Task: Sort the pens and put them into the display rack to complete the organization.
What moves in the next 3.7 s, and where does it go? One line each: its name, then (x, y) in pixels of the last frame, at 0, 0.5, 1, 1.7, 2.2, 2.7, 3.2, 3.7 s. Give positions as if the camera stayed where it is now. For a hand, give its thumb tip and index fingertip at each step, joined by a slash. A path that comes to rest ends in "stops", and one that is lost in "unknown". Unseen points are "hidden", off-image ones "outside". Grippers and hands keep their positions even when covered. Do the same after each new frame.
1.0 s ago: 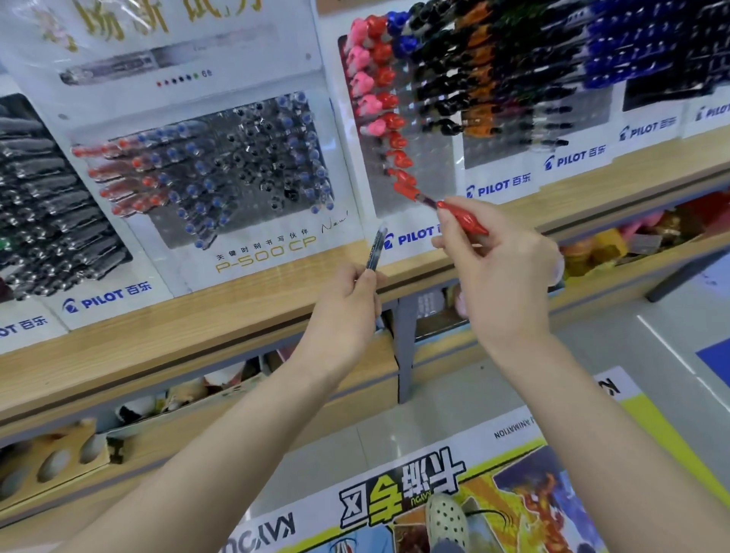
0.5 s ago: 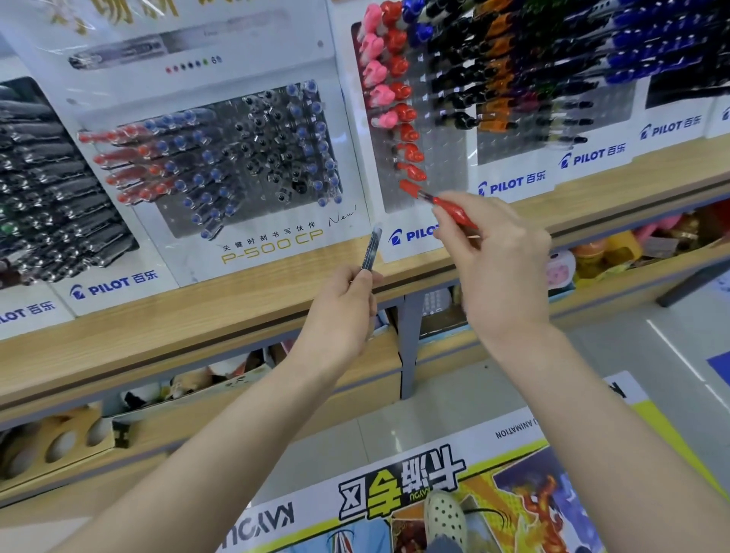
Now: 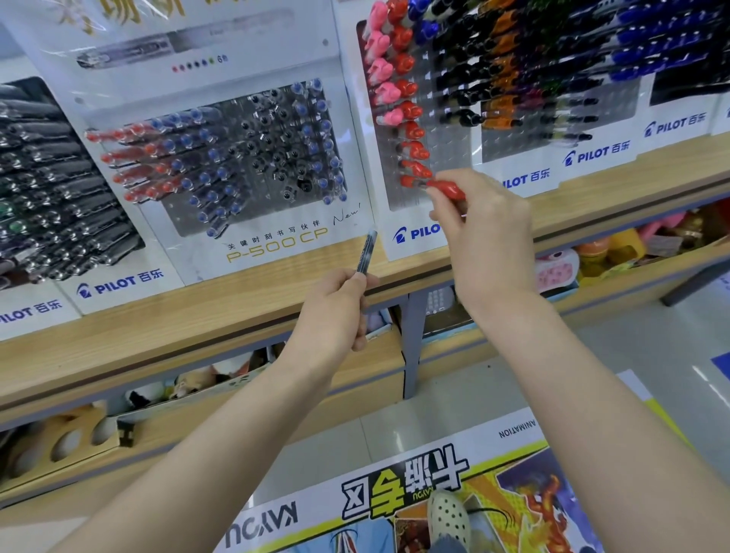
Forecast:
red retractable pen: (437, 188) (420, 191) (418, 183) stops
black gel pen with clear cap: (362, 274) (348, 299) (356, 290) (331, 267) (343, 232) (322, 206) (312, 203) (309, 197)
left hand: (354, 274)/(381, 282) (343, 278)/(369, 276) (353, 266)/(372, 263) (330, 265)/(337, 261) (254, 229)/(276, 201) (251, 221)/(279, 184) (248, 224)/(277, 187) (257, 223)/(277, 188)
right hand: (430, 187)/(432, 173) (420, 190)/(432, 194) (412, 180)/(422, 178) (351, 290)/(348, 279) (344, 232)/(348, 230) (317, 205)/(330, 203) (310, 212)/(315, 203) (314, 206)/(322, 209)

